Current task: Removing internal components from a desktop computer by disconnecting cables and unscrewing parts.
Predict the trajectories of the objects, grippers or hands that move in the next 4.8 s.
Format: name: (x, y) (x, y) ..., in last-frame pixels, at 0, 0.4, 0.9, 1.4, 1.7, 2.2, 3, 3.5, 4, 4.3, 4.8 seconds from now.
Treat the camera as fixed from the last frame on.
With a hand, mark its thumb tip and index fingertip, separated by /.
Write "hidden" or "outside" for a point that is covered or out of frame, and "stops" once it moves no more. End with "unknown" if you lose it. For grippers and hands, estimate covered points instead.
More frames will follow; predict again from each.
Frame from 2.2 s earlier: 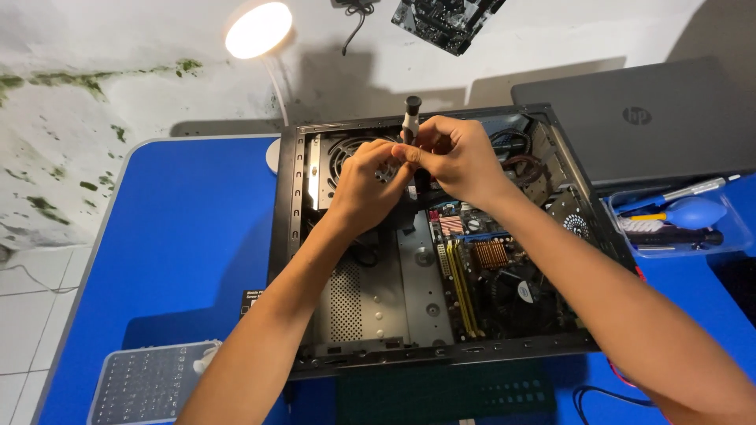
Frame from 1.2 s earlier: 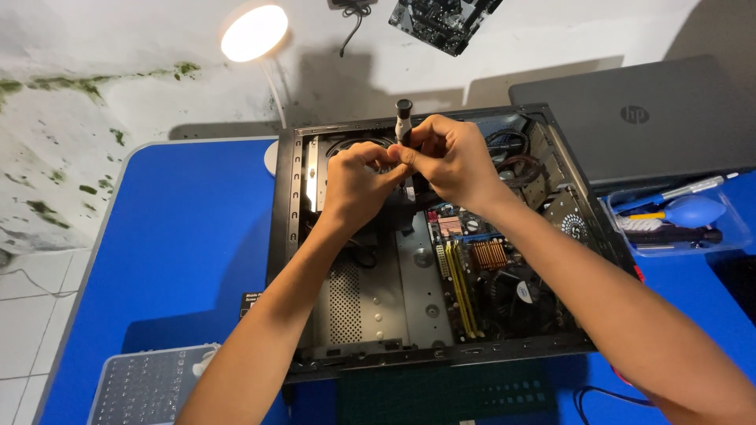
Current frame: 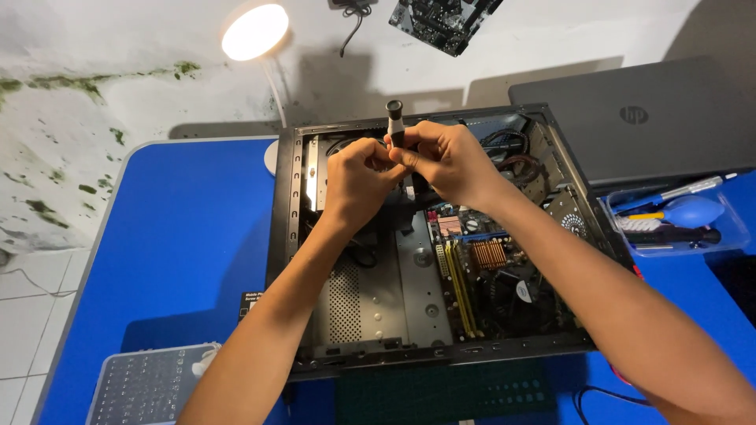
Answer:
left hand: (409, 165)/(392, 163) (409, 164)/(403, 158) (411, 166)/(402, 158) (411, 168)/(410, 162) (413, 167)/(405, 166) (415, 163)/(402, 161) (408, 167)/(400, 166) (407, 168)/(401, 176) (409, 169)/(394, 164) (414, 167)/(402, 167) (409, 159)/(404, 163)
right hand: (388, 149)/(385, 144) (394, 146)/(403, 131) (399, 147)/(404, 137) (395, 158)/(397, 136) (396, 151)/(406, 145) (397, 141)/(391, 137) (390, 146)/(381, 141) (396, 154)/(409, 140) (400, 148)/(384, 143) (396, 147)/(394, 135) (400, 149)/(402, 139)

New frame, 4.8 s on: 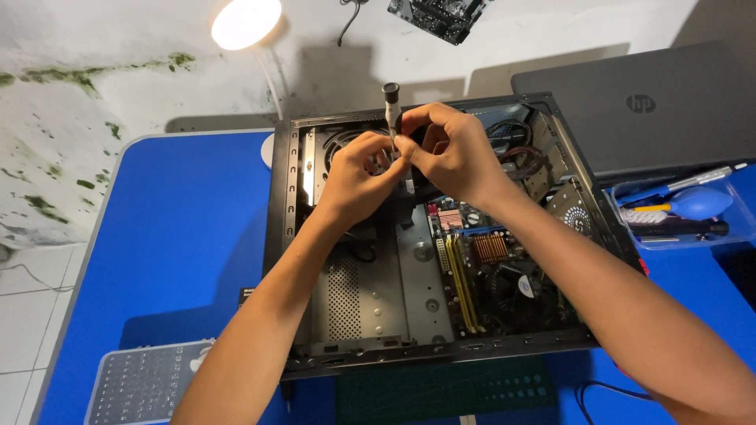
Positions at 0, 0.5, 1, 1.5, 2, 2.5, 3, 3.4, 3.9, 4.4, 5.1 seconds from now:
black and white precision screwdriver: (392, 124) (404, 122) (415, 121) (419, 119) (451, 105) (429, 141) (428, 163) (428, 175) (427, 183) (426, 186) (430, 142)
left hand: (408, 151)/(403, 156) (413, 168)/(402, 163) (404, 190)/(403, 176) (405, 187)/(401, 179) (423, 206)/(423, 205) (426, 244)/(426, 247) (417, 248)/(414, 253) (415, 242)/(415, 247) (412, 243)/(412, 246) (415, 244)/(411, 245) (445, 211)/(428, 220)
right hand: (399, 141)/(400, 130) (396, 137)/(407, 123) (410, 129)/(405, 113) (414, 126)/(405, 106) (451, 100)/(433, 93) (422, 142)/(414, 154) (412, 168)/(422, 179) (410, 183)/(426, 191) (409, 190)/(428, 201) (411, 195)/(428, 205) (418, 143)/(423, 154)

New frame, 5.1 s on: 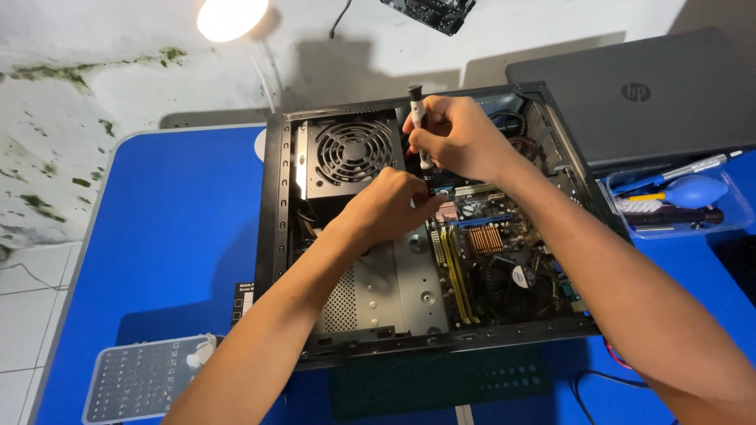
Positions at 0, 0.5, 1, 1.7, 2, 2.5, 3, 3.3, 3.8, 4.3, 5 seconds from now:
black and white precision screwdriver: (421, 132) (416, 110) (354, 88) (293, 97) (295, 99) (293, 104) (288, 102) (291, 102) (291, 104) (290, 104) (299, 107)
left hand: (438, 202)/(421, 212) (415, 151)/(402, 161) (343, 119)/(339, 100) (308, 130)/(303, 135) (311, 134)/(303, 137) (301, 124)/(302, 136) (302, 118)/(305, 128) (302, 120)/(301, 130) (303, 121)/(302, 130) (302, 122)/(302, 131) (306, 122)/(294, 154)
right hand: (408, 134)/(414, 144) (409, 112)/(399, 102) (342, 90)/(343, 67) (276, 109)/(284, 88) (274, 110)/(282, 93) (278, 117)/(282, 95) (289, 111)/(280, 109) (288, 115)/(289, 102) (288, 115)/(285, 98) (288, 116)/(282, 97) (279, 114)/(300, 108)

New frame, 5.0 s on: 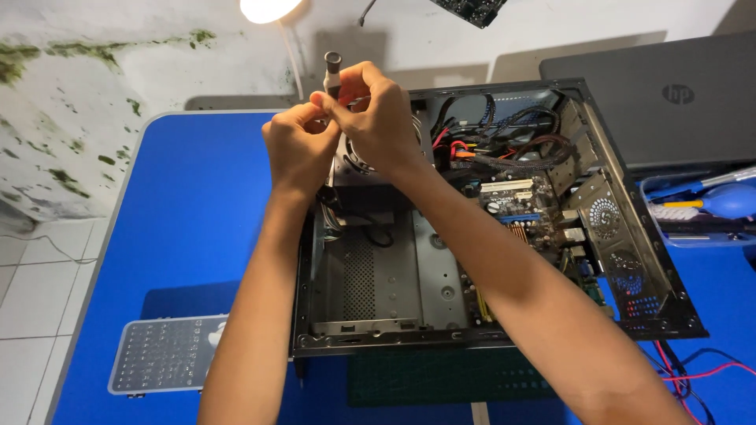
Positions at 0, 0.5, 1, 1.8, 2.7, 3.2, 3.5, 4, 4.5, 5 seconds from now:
black and white precision screwdriver: (332, 92) (322, 90) (329, 86) (324, 90) (327, 83) (328, 85) (315, 87) (329, 92) (326, 85) (331, 89)
left hand: (337, 108)/(324, 140) (331, 108)/(338, 119) (332, 103)/(309, 139) (330, 109)/(321, 132) (337, 110)/(334, 101) (337, 110)/(332, 104) (327, 100)/(329, 102) (336, 108)/(331, 117) (331, 102)/(330, 112) (332, 104)/(326, 112)
right hand: (313, 98)/(334, 93) (319, 97)/(312, 90) (315, 96)/(326, 83) (307, 101)/(317, 76) (323, 87)/(319, 66) (318, 89)/(329, 75) (312, 95)/(305, 71) (313, 97)/(330, 78) (323, 92)/(321, 60) (320, 92)/(341, 76)

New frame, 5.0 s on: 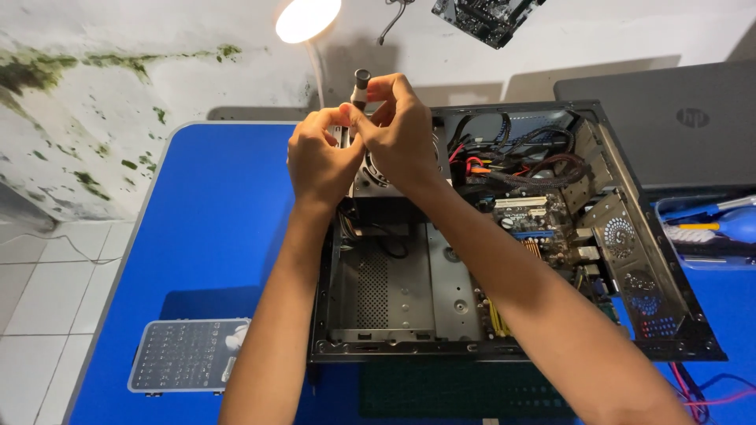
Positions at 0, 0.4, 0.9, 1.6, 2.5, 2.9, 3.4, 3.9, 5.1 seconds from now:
black and white precision screwdriver: (357, 106) (359, 106) (364, 101) (372, 97) (372, 102) (374, 103) stops
left hand: (357, 119)/(350, 127) (361, 129)/(349, 141) (366, 128)/(356, 130) (369, 139)/(359, 130) (335, 167)/(343, 166) (348, 156)/(340, 159) (344, 161)/(341, 156) (340, 162)/(345, 164) (352, 157)/(347, 159)
right hand: (347, 109)/(367, 94) (343, 109)/(351, 81) (352, 106)/(366, 83) (361, 96)/(369, 78) (362, 101)/(368, 82) (363, 101)/(370, 85) stops

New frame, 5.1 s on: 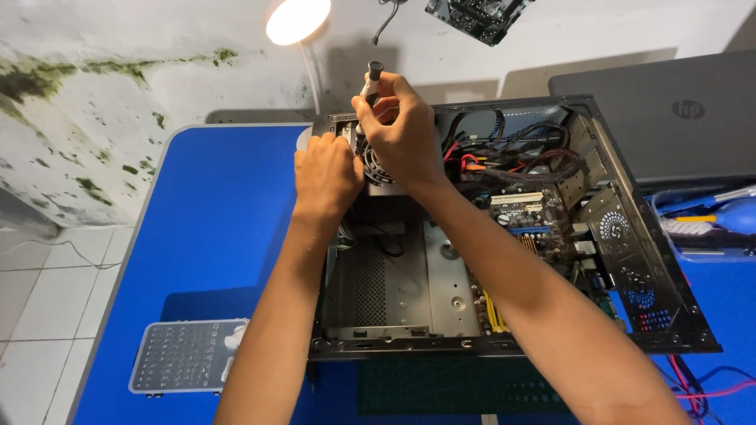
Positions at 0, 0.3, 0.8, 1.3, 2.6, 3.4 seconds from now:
black and white precision screwdriver: (369, 99) (368, 99) (377, 89) (416, 88) (479, 148) (479, 172)
left hand: (347, 156)/(342, 159) (349, 159)/(344, 158) (355, 146)/(356, 145) (392, 147)/(389, 151) (458, 221)/(461, 218) (443, 225)/(444, 236)
right hand: (356, 99)/(364, 88) (357, 97)/(364, 85) (363, 87)/(369, 70) (402, 81)/(405, 76) (471, 144)/(477, 139) (465, 166)/(472, 173)

